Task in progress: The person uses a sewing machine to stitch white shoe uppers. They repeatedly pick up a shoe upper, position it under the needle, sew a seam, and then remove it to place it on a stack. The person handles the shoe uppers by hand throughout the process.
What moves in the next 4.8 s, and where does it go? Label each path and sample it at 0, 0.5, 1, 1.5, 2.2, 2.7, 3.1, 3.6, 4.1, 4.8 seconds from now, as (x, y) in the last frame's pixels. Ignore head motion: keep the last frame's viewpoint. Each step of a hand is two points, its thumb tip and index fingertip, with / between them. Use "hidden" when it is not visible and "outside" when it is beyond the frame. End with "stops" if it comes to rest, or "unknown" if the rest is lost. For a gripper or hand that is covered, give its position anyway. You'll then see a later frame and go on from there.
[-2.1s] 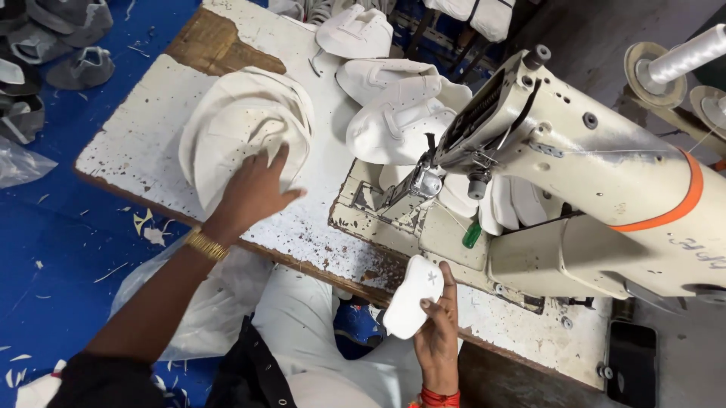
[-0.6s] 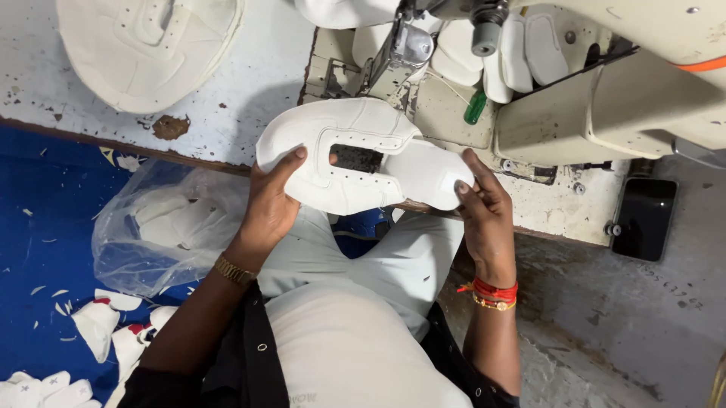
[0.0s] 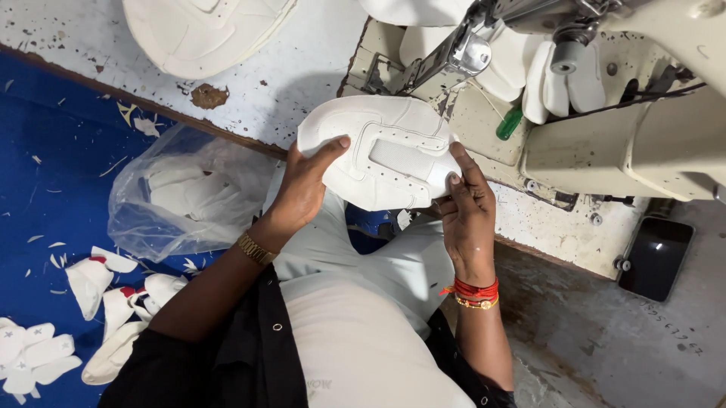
white shoe upper: (363, 150) (358, 153) (362, 154) (366, 156) (433, 74) (444, 66) (451, 52) (457, 54) (453, 58) (450, 57)
white shoe tongue: (414, 165) (400, 163) (400, 168) (404, 169) (487, 80) (493, 55) (499, 45) (498, 43) (494, 49) (484, 60)
metal sewing machine lever: (723, 203) (723, 203) (723, 203) (723, 203) (723, 203) (723, 203) (723, 203) (693, 203) (693, 201) (700, 195)
left hand: (345, 143)/(346, 121) (340, 148)/(340, 127) (339, 153)/(339, 129) (342, 153)/(343, 128) (416, 58)/(412, 27) (426, 56)/(421, 31) (429, 62)/(421, 33) (428, 55)/(417, 26) (425, 52)/(415, 21) (430, 6)/outside
right hand: (451, 179)/(453, 147) (434, 175)/(448, 138) (425, 180)/(445, 141) (422, 202)/(447, 150) (509, 129)/(562, 64) (536, 86)/(557, 34) (589, 120)/(632, 75) (673, 209)/outside (662, 210)/outside (663, 207)/outside

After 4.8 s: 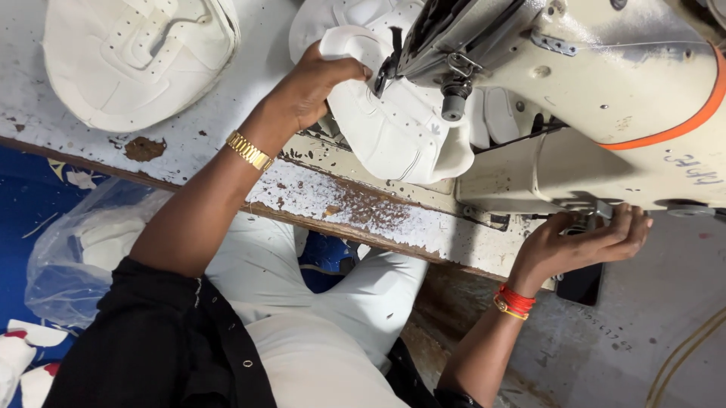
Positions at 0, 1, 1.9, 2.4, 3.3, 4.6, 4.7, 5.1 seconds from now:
white shoe upper: (386, 113) (393, 112) (348, 30) (340, 38) (357, 81) stops
white shoe tongue: (413, 116) (419, 113) (378, 50) (358, 19) (379, 14) hidden hidden hidden
white shoe upper: (138, 57) (138, 57) (138, 57) (138, 57) (138, 57) (241, 138) (272, 172) (316, 203)
metal sewing machine lever: (601, 210) (616, 216) stops
left hand: (364, 74)/(373, 49) (367, 77)/(375, 54) (336, 22)/(327, 7) (320, 41)/(307, 29) (244, 148)/(218, 105) (224, 206)/(201, 128) (227, 203)/(216, 144) (291, 198)/(292, 174)
right hand: (577, 223)/(619, 206) outside unknown

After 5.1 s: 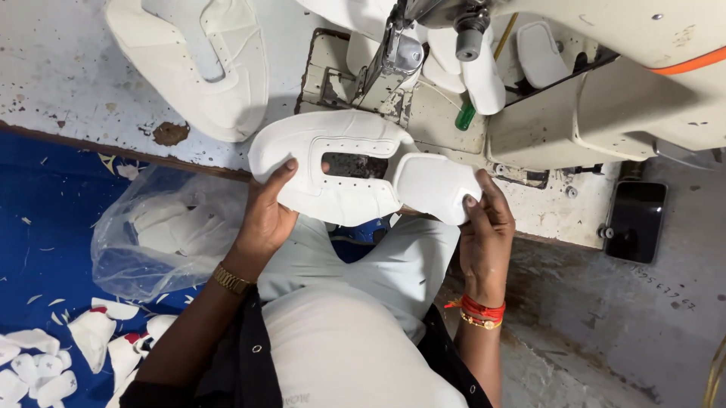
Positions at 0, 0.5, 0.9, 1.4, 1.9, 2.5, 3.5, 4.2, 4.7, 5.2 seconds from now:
white shoe upper: (323, 167) (335, 166) (333, 169) (330, 164) (325, 163) (321, 165) (374, 82) (382, 67) (378, 73) (388, 68)
white shoe tongue: (437, 187) (399, 181) (390, 183) (376, 170) (367, 168) (360, 170) (425, 81) (421, 51) (416, 52) (421, 56)
metal sewing machine lever: (686, 154) (686, 154) (686, 154) (686, 154) (686, 154) (686, 154) (686, 154) (649, 163) (631, 167) (667, 156)
left hand: (295, 163)/(296, 137) (315, 172)/(315, 139) (314, 171)/(316, 139) (307, 164)/(303, 138) (307, 167)/(306, 140) (299, 166)/(297, 142) (350, 74)/(339, 46) (357, 64)/(349, 39) (354, 63)/(347, 37) (360, 44)/(355, 17)
right hand: (470, 202)/(484, 172) (426, 189)/(433, 160) (417, 193)/(418, 165) (413, 185)/(411, 159) (404, 178)/(415, 144) (390, 180)/(410, 139) (460, 126)/(492, 58) (580, 128)/(642, 93) (621, 152)/(664, 156) (637, 170)/(689, 154)

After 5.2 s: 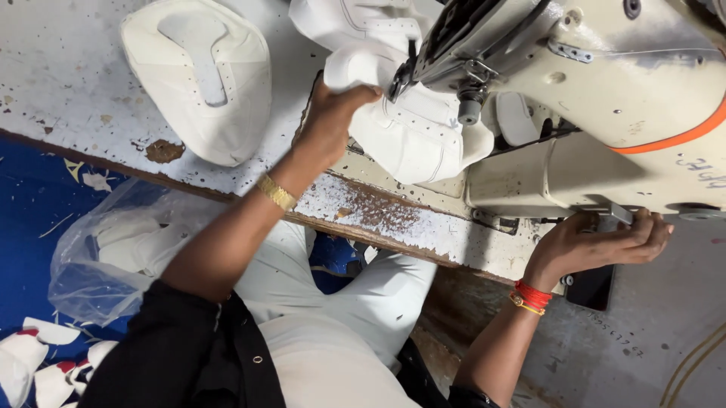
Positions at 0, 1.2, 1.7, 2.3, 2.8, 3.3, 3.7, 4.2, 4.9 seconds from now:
white shoe upper: (399, 116) (398, 114) (368, 51) (348, 30) (369, 39) stops
white shoe tongue: (429, 110) (427, 109) (399, 61) (368, 9) (391, 20) stops
white shoe upper: (202, 82) (202, 82) (202, 82) (202, 82) (193, 62) (253, 137) (311, 187) (337, 199) (332, 199)
white shoe tongue: (468, 133) (468, 133) (468, 133) (468, 133) (473, 121) (450, 182) (455, 217) (427, 226) (375, 206)
metal sewing machine lever: (618, 213) (635, 220) stops
left hand: (379, 94)/(375, 70) (376, 75)/(383, 57) (363, 37)/(351, 28) (322, 31)/(318, 23) (267, 153)/(226, 78) (249, 203)/(272, 160) (259, 191)/(273, 165) (311, 194)/(319, 175) (318, 193)/(320, 169)
right hand: (596, 223)/(636, 213) outside unknown

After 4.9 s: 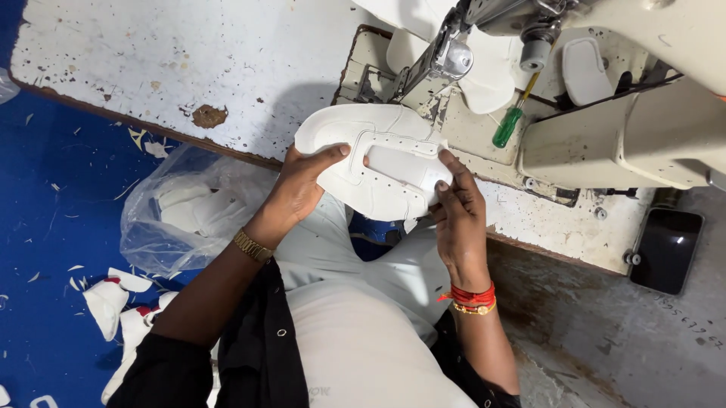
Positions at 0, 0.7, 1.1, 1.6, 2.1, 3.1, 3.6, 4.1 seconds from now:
white shoe upper: (361, 159) (359, 159) (356, 160) (409, 133) (434, 77) (435, 74) (438, 70) (448, 64)
white shoe tongue: (408, 168) (396, 172) (393, 169) (447, 160) (480, 71) (472, 58) (474, 57) (478, 59)
metal sewing machine lever: outside outside outside outside outside (676, 194) (712, 186) (704, 188)
left hand: (345, 151)/(349, 125) (341, 157)/(342, 133) (338, 153)/(341, 133) (380, 125)/(386, 89) (412, 57)/(407, 31) (409, 62)/(400, 34) (421, 35)/(417, 3) (419, 14)/outside
right hand: (441, 185)/(443, 153) (426, 186)/(447, 147) (424, 199)/(442, 149) (462, 206)/(517, 139) (517, 113)/(544, 41) (660, 184)/(720, 188) (676, 191)/outside (676, 197)/outside

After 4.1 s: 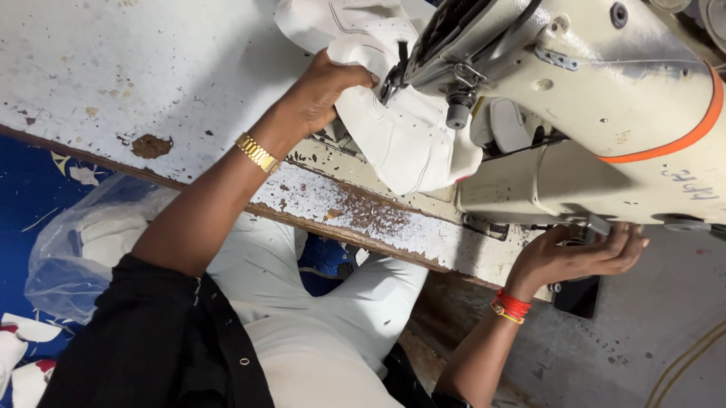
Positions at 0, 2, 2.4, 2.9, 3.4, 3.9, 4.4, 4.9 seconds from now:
white shoe upper: (397, 119) (344, 43) (356, 43) stops
white shoe tongue: (422, 116) (370, 37) (382, 34) (382, 34) (382, 34) (382, 34) (382, 34) hidden
white shoe upper: hidden outside outside outside (192, 190) (249, 171) (306, 193) (335, 214)
white shoe tongue: hidden hidden hidden (436, 155) (403, 212) (402, 216) (431, 221) (413, 237)
metal sewing machine lever: (598, 224) hidden hidden hidden hidden (620, 229) stops
left hand: (373, 81)/(382, 68) (309, 43)/(310, 30) (186, 72)/(136, 46) outside (187, 102)/(209, 104) (268, 258)/(277, 187) (276, 235)/(287, 169) (310, 202)/(312, 180)
right hand: (579, 231)/(621, 224) outside/(723, 206) (410, 131)/(429, 100) (440, 178)/(447, 169) (415, 241)/(422, 220) (418, 247)/(422, 220) (457, 251)/(480, 217) (438, 252)/(449, 220)

